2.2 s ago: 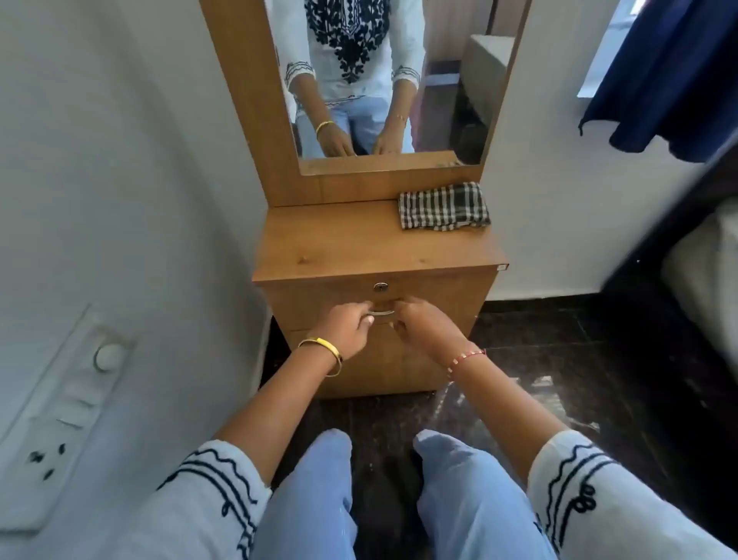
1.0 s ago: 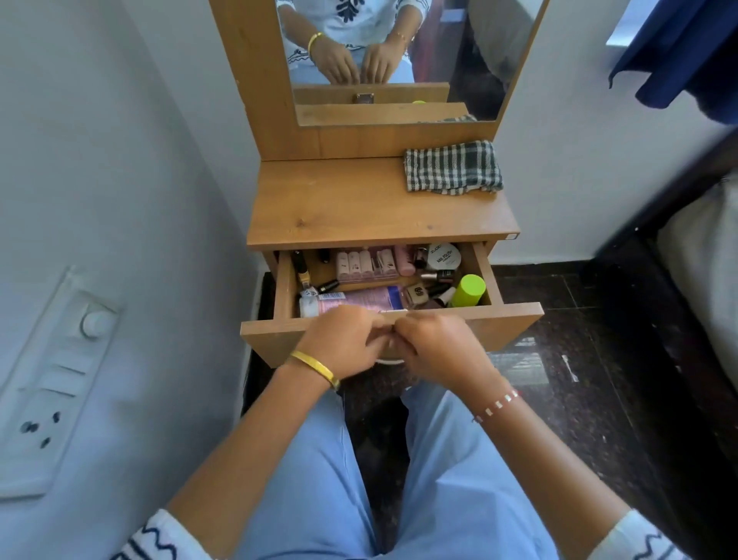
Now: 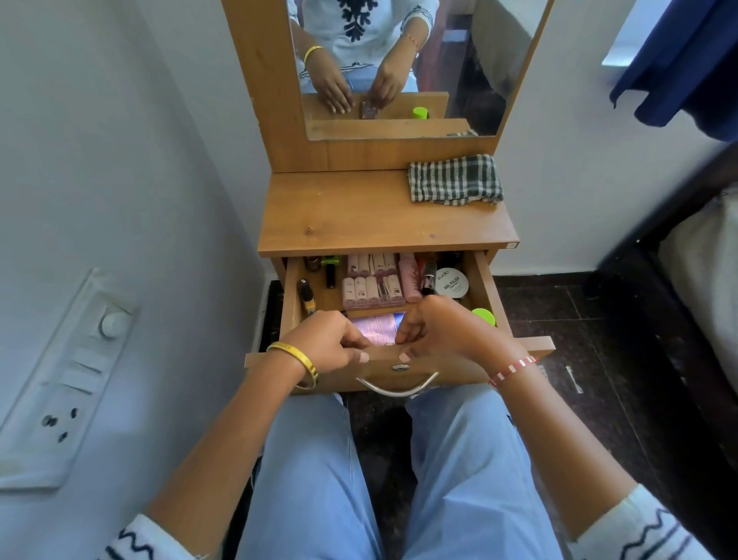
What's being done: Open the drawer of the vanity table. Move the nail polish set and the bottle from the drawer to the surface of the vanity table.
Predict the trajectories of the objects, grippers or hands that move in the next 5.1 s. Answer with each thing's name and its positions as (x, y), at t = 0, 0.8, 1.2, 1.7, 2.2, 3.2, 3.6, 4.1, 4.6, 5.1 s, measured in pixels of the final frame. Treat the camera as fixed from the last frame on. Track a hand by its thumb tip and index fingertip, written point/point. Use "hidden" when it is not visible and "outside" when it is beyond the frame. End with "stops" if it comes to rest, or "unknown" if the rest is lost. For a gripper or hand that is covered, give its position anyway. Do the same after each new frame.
wooden vanity drawer: (399, 352) (397, 355) (397, 355) (399, 376) stops
clear box of pale pink nail polishes: (372, 282) (372, 282) (372, 282) (372, 282) (368, 283) (369, 289) (356, 290) (334, 238) (334, 202) (333, 187)
left hand: (367, 353)/(372, 342) (307, 285)/(314, 268) (303, 300)/(306, 273) (307, 321)/(305, 289) (346, 289)/(350, 275) (364, 300)/(355, 299) (339, 295)/(347, 294) (315, 241)/(317, 245) (340, 225)/(319, 206) (327, 206)/(308, 183)
right hand: (401, 357)/(395, 341) (359, 336)/(359, 317) (362, 339)/(348, 314) (364, 356)/(348, 329) (387, 305)/(386, 299) (394, 301)/(389, 299) (372, 299)/(385, 297) (358, 251)/(376, 244) (360, 205)/(372, 202) (360, 195)/(372, 192)

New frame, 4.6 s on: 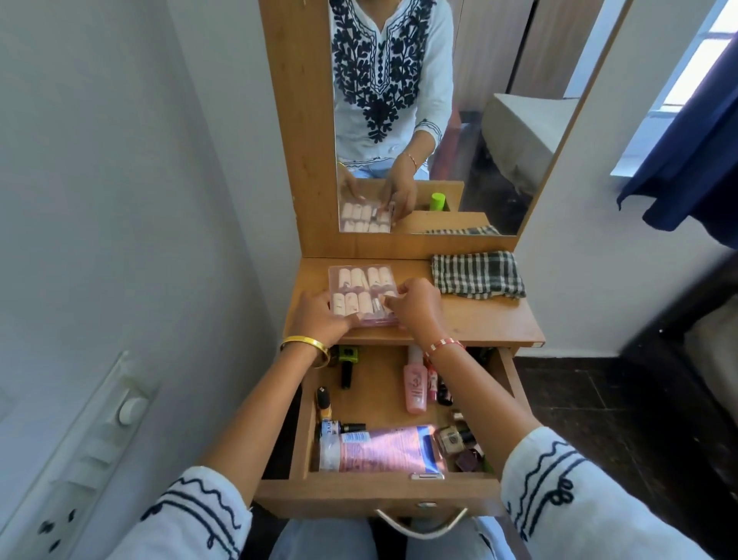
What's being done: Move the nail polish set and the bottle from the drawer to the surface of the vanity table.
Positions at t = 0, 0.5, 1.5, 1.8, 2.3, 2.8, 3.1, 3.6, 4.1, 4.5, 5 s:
clear box of pale pink nail polishes: (362, 294) (362, 279) stops
pink bottle: (415, 383) (415, 383) (397, 370) (390, 388) (373, 389) (372, 391) (372, 389) (353, 352) (315, 290) (318, 275) (316, 270)
lip balm with orange cap: (432, 384) (432, 384) (432, 384) (432, 384) (434, 387) (416, 376) (410, 380) (395, 348) (358, 269) (353, 260) (353, 252)
left hand: (366, 316)/(345, 294) (354, 296)/(337, 272) (382, 381)/(385, 379) (393, 382)/(391, 394) (377, 386)/(376, 383) (376, 388)/(370, 383) (377, 385)/(372, 379) (356, 346)/(353, 343) (315, 277)/(300, 276) (317, 262)/(309, 262) (318, 268)/(314, 262)
right hand: (386, 296)/(397, 292) (386, 285)/(397, 281) (400, 398)/(415, 395) (387, 407)/(406, 413) (435, 388)/(432, 389) (415, 383)/(430, 378) (400, 370)/(421, 382) (404, 356)/(401, 353) (357, 281)/(363, 286) (366, 264)/(367, 264) (373, 251)/(371, 242)

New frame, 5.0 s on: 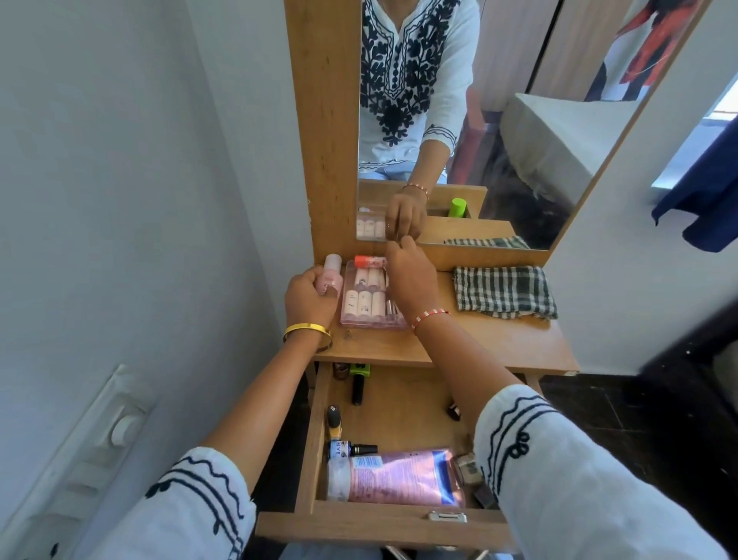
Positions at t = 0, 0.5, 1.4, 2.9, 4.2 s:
green nail polish with black cap: (359, 379) (359, 379) (359, 379) (346, 372) (325, 370)
left hand: (333, 279)/(328, 272) (328, 277)/(322, 264) (315, 303)/(312, 289) (346, 393)/(342, 353) (337, 378)/(326, 352)
right hand: (392, 262)/(390, 252) (394, 260)/(392, 256) (387, 313)/(392, 308) (349, 372)/(348, 372) (336, 444)/(330, 422)

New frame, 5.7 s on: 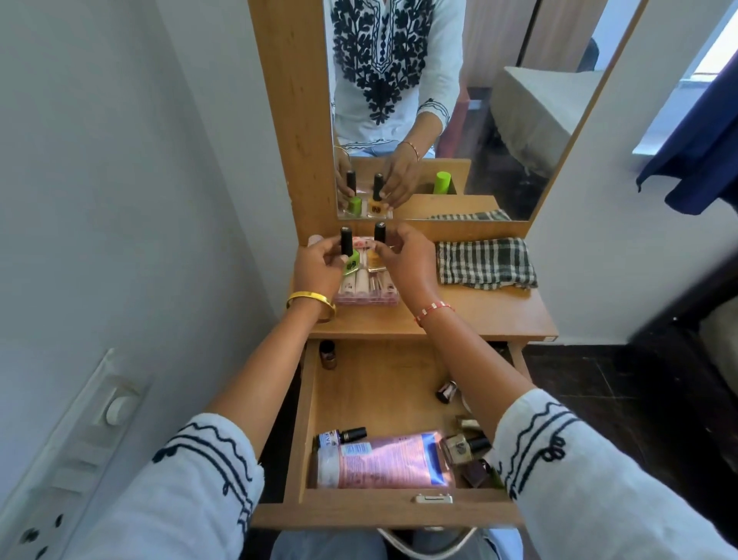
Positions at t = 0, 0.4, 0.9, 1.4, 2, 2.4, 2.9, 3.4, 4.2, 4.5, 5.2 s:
small mauve-brown nail polish: (327, 354) (327, 354) (327, 354) (327, 354) (342, 364) (338, 366) (331, 370) (326, 369) (328, 357) (329, 295) (358, 261)
black-capped nail polish with blue-white label: (340, 436) (340, 436) (340, 436) (340, 436) (340, 436) (340, 436) (337, 438) (353, 415) (353, 387) (371, 306) (374, 261)
left hand: (342, 255)/(340, 235) (346, 256)/(347, 235) (340, 242)/(335, 218) (328, 309)/(333, 309) (323, 351)/(330, 336) (337, 364)/(332, 343) (329, 365)/(330, 351) (324, 365)/(325, 351) (328, 356)/(329, 341) (330, 296)/(322, 275) (358, 265)/(345, 242)
right hand: (378, 241)/(380, 232) (378, 249)/(376, 238) (388, 241)/(392, 236) (343, 381)/(348, 362) (341, 366)/(344, 356) (354, 365)/(349, 362) (360, 425)/(352, 420) (370, 398)/(361, 398) (354, 378)/(353, 367) (371, 297)/(368, 284) (374, 256)/(380, 245)

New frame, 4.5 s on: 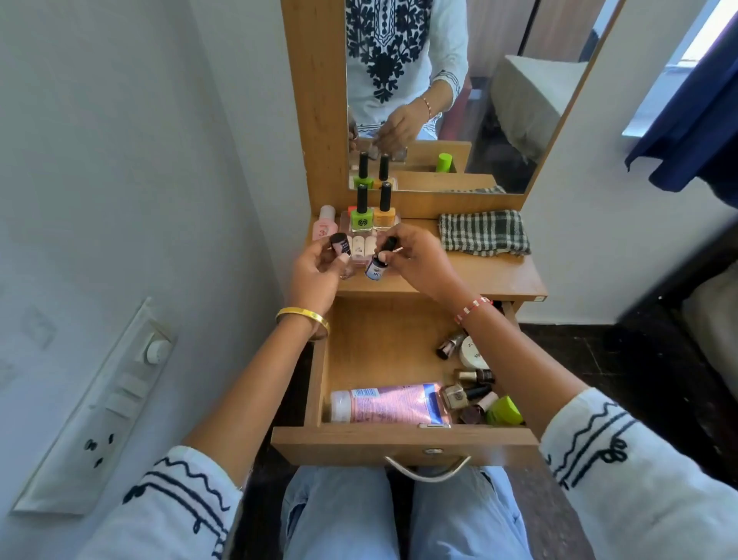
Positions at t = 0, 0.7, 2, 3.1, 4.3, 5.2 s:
small mauve-brown nail polish: (343, 253) (367, 226) (365, 221) stops
black-capped nail polish with blue-white label: (382, 260) (382, 226) stops
silver glitter nail polish: (450, 344) (450, 344) (447, 343) (406, 330) (382, 334) (349, 249)
peach cosmetic tube with black cap: hidden hidden hidden (434, 335) (412, 323) (386, 241)
left hand: (345, 252)/(336, 235) (367, 229)/(355, 209) (417, 335)/(425, 328) (411, 325)/(413, 335) (382, 331)/(383, 325) (359, 252)/(350, 241)
right hand: (381, 253)/(378, 243) (383, 221)/(388, 211) (451, 342)/(442, 337) (428, 339)/(416, 332) (419, 334)/(409, 319) (398, 241)/(391, 231)

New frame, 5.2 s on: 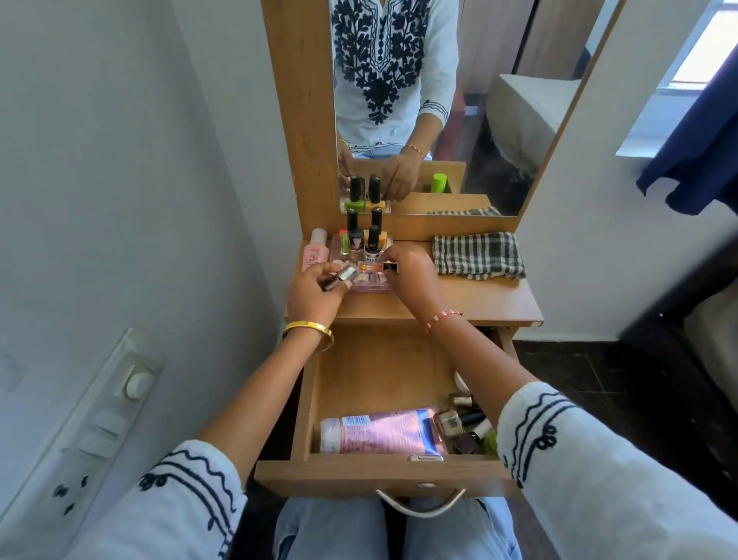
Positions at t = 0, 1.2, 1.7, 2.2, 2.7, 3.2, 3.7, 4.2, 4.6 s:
silver glitter nail polish: (339, 277) (340, 259) stops
round white jar: (462, 381) (462, 381) (464, 380) (464, 379) (463, 377) (412, 368) (393, 377) (391, 377) (388, 359)
cream nail polish with black cap: (462, 401) (462, 401) (462, 401) (462, 401) (462, 401) (462, 401) (455, 409) (436, 391) (429, 356)
left hand: (349, 280)/(341, 267) (345, 265)/(331, 239) (352, 292)/(354, 280) (397, 353)/(404, 346) (393, 360)/(399, 355) (398, 359)/(393, 364) (390, 373)/(383, 370) (388, 369)/(380, 363) (382, 340)/(374, 332)
right hand: (390, 267)/(383, 257) (365, 275)/(363, 263) (408, 303)/(407, 309) (472, 374)/(470, 364) (461, 372)/(464, 364) (407, 348)/(414, 346) (461, 405)/(456, 393) (433, 390)/(431, 382) (428, 355)/(421, 343)

